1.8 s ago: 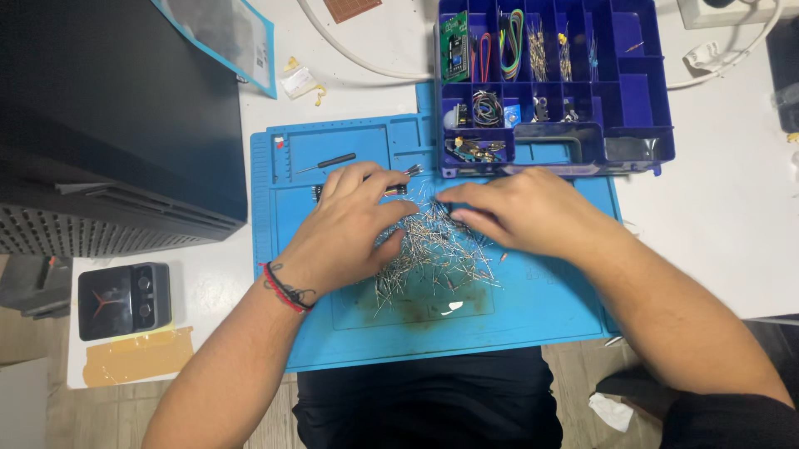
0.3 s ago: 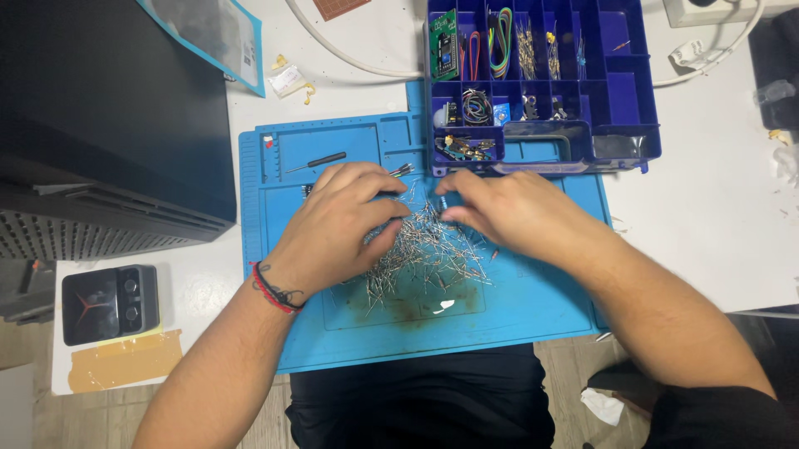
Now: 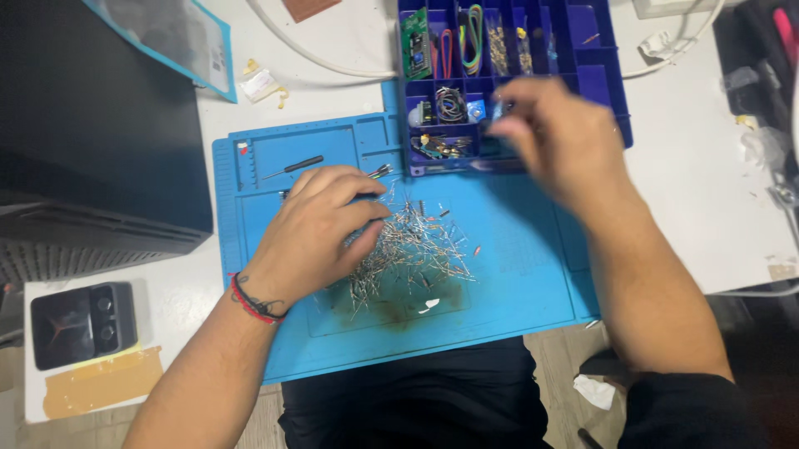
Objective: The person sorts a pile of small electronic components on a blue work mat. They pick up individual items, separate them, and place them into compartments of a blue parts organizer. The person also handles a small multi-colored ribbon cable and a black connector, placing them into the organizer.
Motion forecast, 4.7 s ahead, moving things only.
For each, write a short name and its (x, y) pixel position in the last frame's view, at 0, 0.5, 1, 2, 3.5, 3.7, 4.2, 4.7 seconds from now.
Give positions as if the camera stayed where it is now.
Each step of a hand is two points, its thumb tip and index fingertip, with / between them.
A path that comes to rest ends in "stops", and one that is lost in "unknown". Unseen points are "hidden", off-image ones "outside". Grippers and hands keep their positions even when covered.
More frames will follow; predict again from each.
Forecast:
multicolored ribbon cable (purple, green, white): (377, 173) (377, 173) (368, 178) (381, 163) (426, 221) (431, 224) (422, 253) (416, 267)
left hand: (383, 225)/(384, 218) (382, 224)/(386, 217) (338, 204)/(362, 185) (361, 194)/(357, 185) (413, 245)/(424, 225) (401, 230)/(393, 190) (403, 236)/(424, 224) (400, 263)/(409, 249)
right hand: (494, 128)/(507, 93) (617, 32)/(623, 9) (637, 23)/(638, 8) (538, 98)/(523, 99) (406, 241)/(393, 184) (409, 241)/(395, 193) (403, 236)/(404, 242) (406, 286)/(409, 277)

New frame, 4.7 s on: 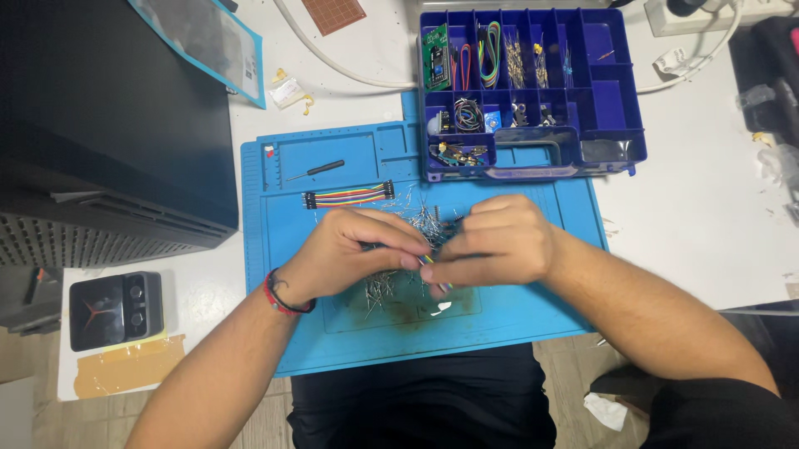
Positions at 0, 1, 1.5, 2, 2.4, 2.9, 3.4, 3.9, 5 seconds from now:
multicolored ribbon cable (purple, green, white): (432, 268) (469, 36) (463, 68) (461, 76) (463, 73) stops
rainbow ribbon cable with black connectors: (350, 196) (350, 196) (350, 196) (350, 196) (350, 196) (350, 196) (350, 196) (361, 190) (379, 194)
left hand: (417, 265)/(426, 251) (383, 199)/(388, 195) (382, 197)/(386, 195) (373, 192)/(377, 193) (365, 185)/(368, 187) (341, 169)/(345, 171) (346, 206)/(345, 188) (337, 197)/(342, 199) (377, 198)/(382, 194)
right hand: (423, 285)/(426, 276) (460, 34)/(466, 5) (451, 52)/(460, 27) (457, 68)/(457, 53) (464, 66)/(453, 46) (460, 69)/(459, 67) (487, 51)/(481, 37) (452, 146)/(447, 142) (387, 198)/(390, 183)

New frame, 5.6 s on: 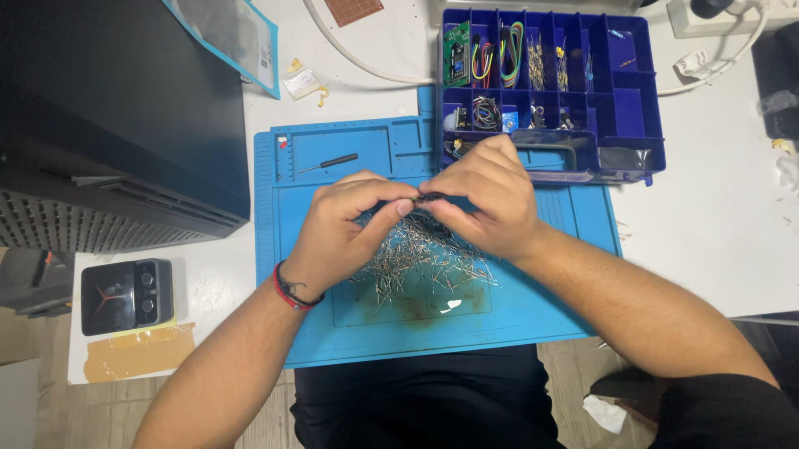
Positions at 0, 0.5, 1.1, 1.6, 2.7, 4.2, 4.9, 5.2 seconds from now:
rainbow ribbon cable with black connectors: (422, 198) (414, 233) (415, 225) (407, 229) (407, 238) (408, 198) (395, 189) (406, 202)
left hand: (406, 201)/(423, 194) (418, 224)/(421, 210) (421, 227)/(416, 204) (418, 218)/(419, 201) (418, 225)/(418, 220) (392, 190)/(408, 178) (411, 207)/(413, 175) (410, 207)/(420, 180)
right hand: (420, 199)/(421, 190) (420, 203)/(424, 188) (422, 195)/(434, 176) (424, 200)/(440, 186) (425, 228)/(426, 224) (408, 249)/(410, 245) (425, 245)/(436, 230) (409, 221)/(415, 201)

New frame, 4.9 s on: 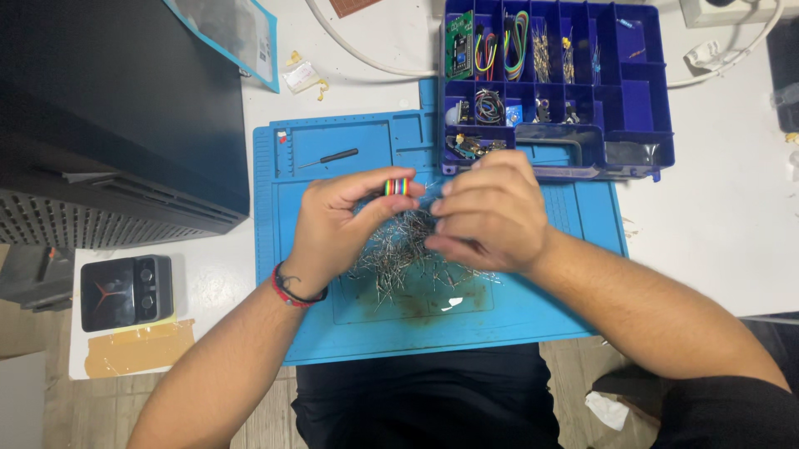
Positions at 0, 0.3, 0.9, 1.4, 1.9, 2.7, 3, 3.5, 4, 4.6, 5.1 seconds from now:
rainbow ribbon cable with black connectors: (396, 187) (407, 200) (421, 226) (467, 154) (503, 11) (506, 35) (496, 43) stops
left hand: (412, 204)/(414, 172) (411, 205)/(422, 177) (412, 209)/(433, 198) (413, 198)/(413, 165) (405, 188)/(403, 178) (396, 181)/(402, 180) (393, 197)/(412, 181) (410, 240)/(423, 228) (412, 237)/(422, 226) (429, 232)/(435, 208) (430, 250)/(434, 225)
right hand: (427, 244)/(437, 229) (410, 219)/(416, 199) (417, 231)/(413, 211) (469, 148)/(453, 134) (510, 31)/(492, 25) (486, 59)/(489, 34) (476, 101)/(485, 84) (460, 242)/(436, 217) (447, 234)/(444, 229) (472, 211)/(454, 191) (465, 217)/(450, 196)

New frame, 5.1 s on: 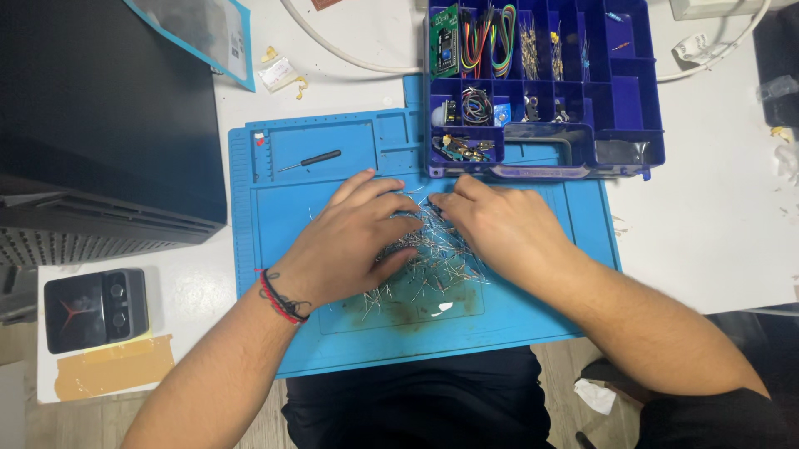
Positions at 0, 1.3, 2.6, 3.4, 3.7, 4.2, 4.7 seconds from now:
left hand: (417, 255)/(420, 229) (413, 252)/(411, 242) (412, 250)/(410, 240) (414, 251)/(409, 240) (413, 250)/(408, 240) (412, 249)/(409, 240) (392, 235)/(399, 217)
right hand: (453, 219)/(437, 196) (465, 220)/(463, 217) (601, 99)/(605, 96) (623, 97)/(628, 98) (622, 98)/(618, 95) (615, 87)/(622, 72) (581, 93)/(588, 71)

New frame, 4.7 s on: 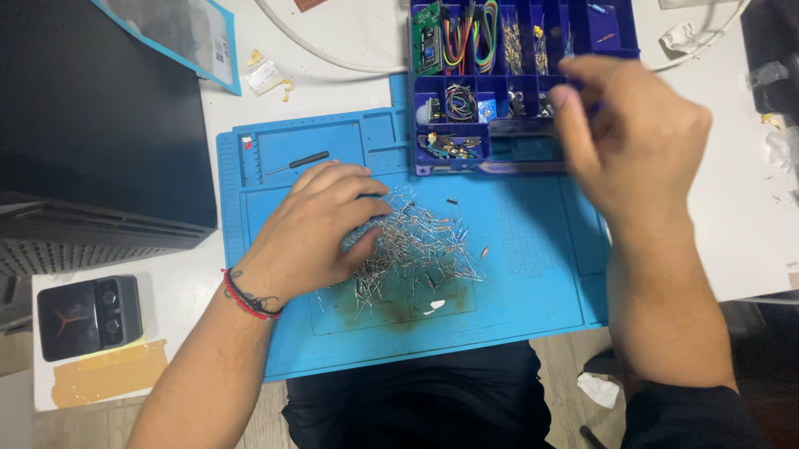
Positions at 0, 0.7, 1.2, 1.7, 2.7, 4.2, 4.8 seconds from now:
tiny component with wire leads: hidden hidden (408, 220) (407, 224) (396, 208) (405, 209) (407, 216)
left hand: (381, 234)/(387, 216) (391, 233)/(395, 232) (403, 225)/(408, 215) (410, 235)/(401, 226) (388, 206)/(394, 203) (401, 214)/(403, 209) (399, 214)/(402, 214)
right hand: (561, 86)/(568, 64) (404, 245)/(407, 220) (412, 209)/(414, 211) (410, 213)/(417, 215) (408, 211)/(415, 195) (410, 206)/(411, 207) (409, 212)/(411, 212)

